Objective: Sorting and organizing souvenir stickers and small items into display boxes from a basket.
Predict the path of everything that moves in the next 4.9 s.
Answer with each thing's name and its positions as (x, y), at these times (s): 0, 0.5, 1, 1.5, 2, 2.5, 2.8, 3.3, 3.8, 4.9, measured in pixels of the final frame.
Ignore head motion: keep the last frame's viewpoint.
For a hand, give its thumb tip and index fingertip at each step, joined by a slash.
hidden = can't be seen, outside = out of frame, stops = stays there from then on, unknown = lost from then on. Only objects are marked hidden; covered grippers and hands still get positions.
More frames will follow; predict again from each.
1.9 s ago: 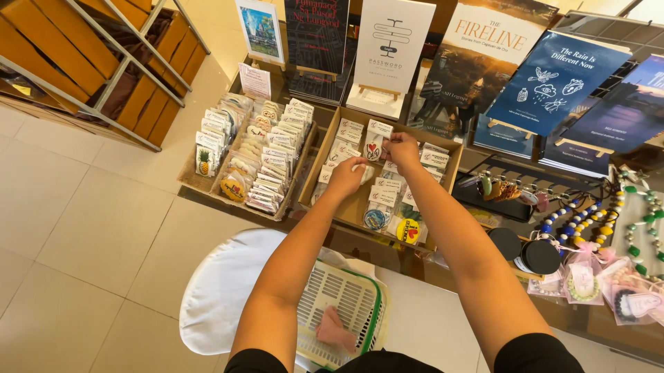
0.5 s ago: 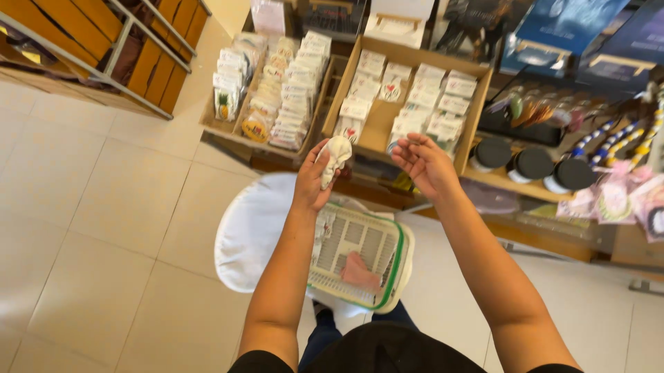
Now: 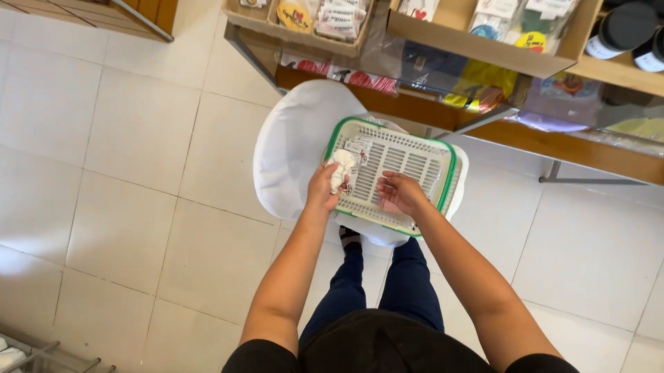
crumpled white cloth: (340, 169) (340, 187) (336, 193) (341, 192) (389, 178) (402, 177) (404, 185) (436, 197) (470, 194) (542, 213)
red heart sticker packet: hidden (343, 170) (347, 173) (361, 172) (402, 180) (433, 192) (440, 194) (462, 202) (504, 219) (541, 200)
left hand: (336, 164)/(333, 159) (336, 182)/(332, 177) (331, 190)/(328, 185) (347, 193)/(338, 183) (381, 200)/(401, 183) (382, 198)/(412, 184) (386, 207)/(413, 195) (410, 220)/(444, 206) (453, 213)/(483, 192) (512, 225)/(553, 212)
right hand: (389, 178)/(385, 172) (365, 184)/(365, 179) (353, 177)/(359, 174) (369, 176)/(371, 176) (400, 171)/(395, 170) (452, 167)/(449, 164) (469, 166)/(462, 161) (488, 166)/(477, 162) (516, 175)/(502, 170) (518, 149)/(499, 147)

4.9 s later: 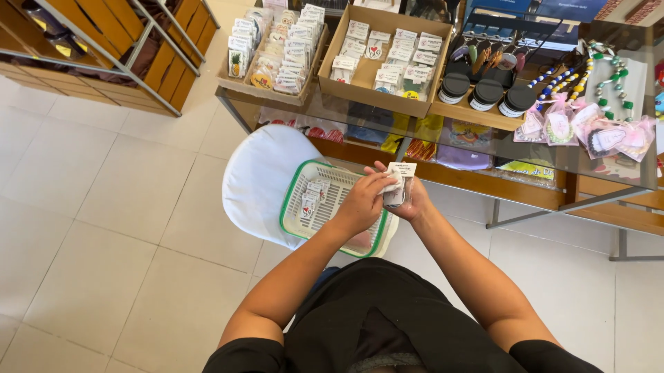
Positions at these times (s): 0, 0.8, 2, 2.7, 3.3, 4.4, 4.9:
crumpled white cloth: (392, 184) (336, 122) (360, 70) (361, 66) (360, 75) (368, 63) (373, 78)
red heart sticker packet: (376, 46) (376, 46) (376, 46) (382, 56) (384, 44) (405, 38) (403, 42)
red heart sticker packet: (399, 182) (369, 136) (368, 40) (364, 21) (366, 39) (381, 26) (381, 26)
left hand: (377, 195)/(397, 182) (325, 126)/(341, 117) (361, 52)/(359, 56) (360, 46)/(359, 49) (358, 58)/(357, 62) (365, 48)/(368, 51) (370, 64)/(373, 61)
right hand: (401, 165)/(387, 163) (388, 121)/(378, 128) (387, 59)/(391, 58) (386, 62)/(396, 55) (395, 50)/(400, 52) (421, 44)/(421, 43) (420, 47)/(420, 47)

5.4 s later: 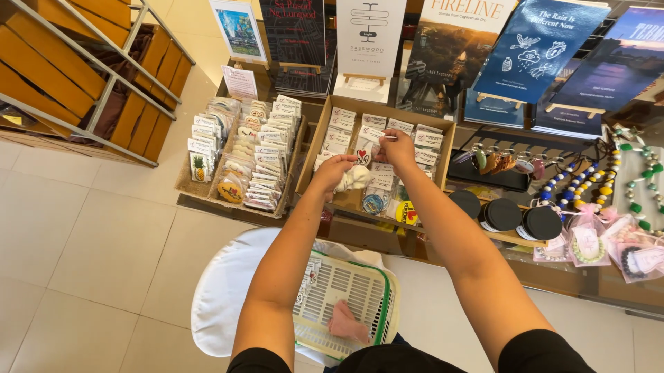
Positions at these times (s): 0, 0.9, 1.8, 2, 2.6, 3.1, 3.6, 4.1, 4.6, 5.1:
crumpled white cloth: (356, 177) (364, 175) (324, 236) (324, 258) (329, 323) (297, 352) (247, 344) (272, 302) (274, 293) (273, 305)
left hand: (352, 166)/(357, 157) (362, 164)/(365, 156) (309, 219)/(317, 214) (311, 252)/(315, 244) (313, 324)/(318, 317) (299, 364)/(300, 346) (250, 346)/(253, 331) (272, 304)/(272, 292) (273, 296)/(272, 285) (271, 307)/(271, 294)
right hand: (382, 136)/(384, 131) (393, 151)/(390, 143) (352, 232)/(349, 222) (347, 255)/(339, 250) (339, 310)/(339, 309) (306, 350)/(315, 345) (291, 340)/(296, 332) (300, 296)/(305, 287) (302, 279)/(307, 268) (299, 291)/(306, 287)

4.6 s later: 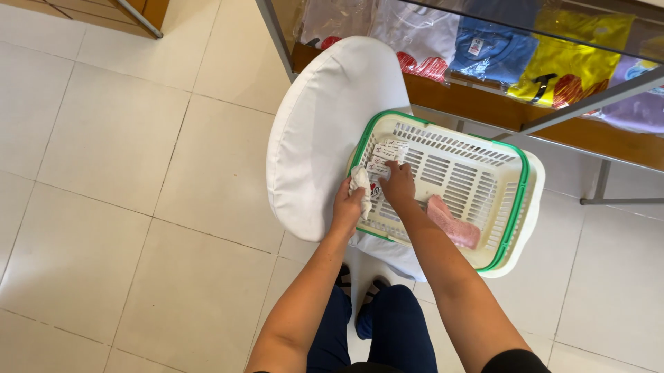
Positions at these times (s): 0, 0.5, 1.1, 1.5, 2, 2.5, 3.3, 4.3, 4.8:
crumpled white cloth: (361, 186) (368, 199) (405, 244) (613, 370) (658, 325) outside outside outside outside
red heart sticker packet: (377, 176) (385, 178) (532, 271) (561, 347) (611, 299) outside outside outside outside
left hand: (362, 189)/(355, 176) (370, 199)/(361, 184) (412, 236)/(397, 207) outside/(656, 344) (594, 338)/outside outside outside outside outside
right hand: (380, 180)/(387, 166) (387, 189)/(395, 186) (554, 258)/(566, 259) (606, 323)/(596, 330) (635, 294)/(619, 268) outside outside outside outside

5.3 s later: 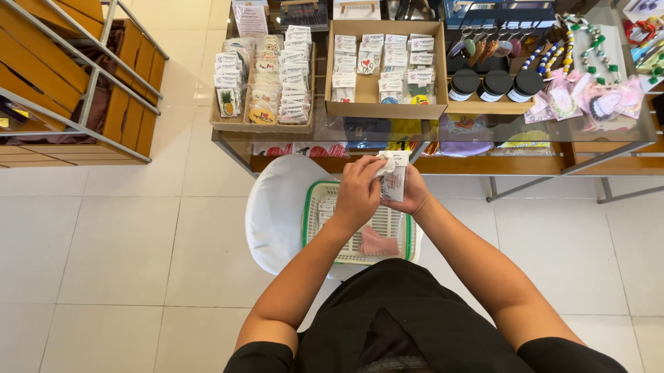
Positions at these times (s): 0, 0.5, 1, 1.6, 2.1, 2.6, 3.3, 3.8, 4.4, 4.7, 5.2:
crumpled white cloth: (385, 165) (379, 145) (393, 149) (388, 133) (355, 91) (358, 92) (361, 103) (365, 102) (367, 97) (368, 96) (341, 132)
red heart sticker packet: (393, 176) (390, 177) (398, 149) (414, 99) (372, 79) (362, 83) (363, 70) (361, 70) (367, 68) stops
left hand: (377, 180)/(388, 163) (370, 163)/(386, 148) (382, 158)/(398, 147) (384, 135)/(388, 121) (352, 90)/(352, 78) (357, 91)/(357, 82) (359, 98)/(358, 93) (362, 97)/(362, 90) (365, 92)/(365, 85) (367, 92)/(366, 83) (334, 127)/(331, 118)
right hand: (402, 157)/(378, 160) (402, 158)/(376, 164) (408, 127)/(379, 136) (417, 88)/(404, 92) (378, 72)/(380, 71) (369, 81)/(372, 77) (375, 101)/(370, 95) (380, 102)/(374, 94) (378, 100)/(376, 92) (379, 100)/(376, 89) (400, 103)/(396, 89)

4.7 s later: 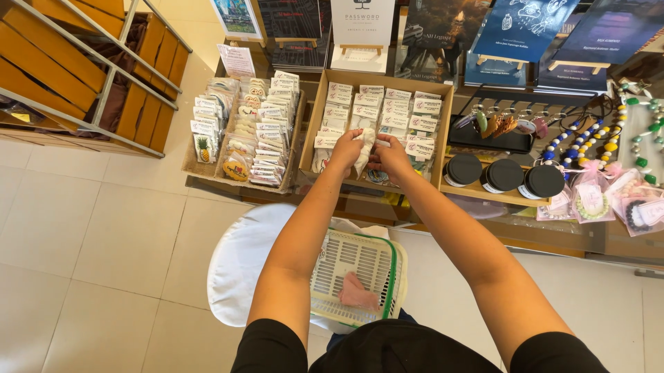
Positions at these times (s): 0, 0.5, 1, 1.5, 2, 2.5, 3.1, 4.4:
crumpled white cloth: (365, 148) (320, 199) (316, 244) (335, 295) (340, 337) (323, 356) (291, 314) (290, 286)
red heart sticker packet: hidden (305, 261) (305, 261) (305, 261) (305, 261) (305, 261) (305, 261) (315, 249)
left hand: (364, 146)/(366, 132) (312, 194)/(312, 180) (306, 233)/(310, 224) (331, 289)/(334, 278) (330, 338)/(332, 324) (318, 361)/(311, 335) (290, 310)/(292, 294) (289, 285)/(287, 270)
right hand: (378, 153)/(379, 137) (392, 179)/(390, 161) (357, 249)/(354, 235) (338, 287)/(341, 273) (351, 328)/(353, 315) (330, 344)/(332, 334) (307, 303)/(310, 297) (315, 247)/(321, 245)

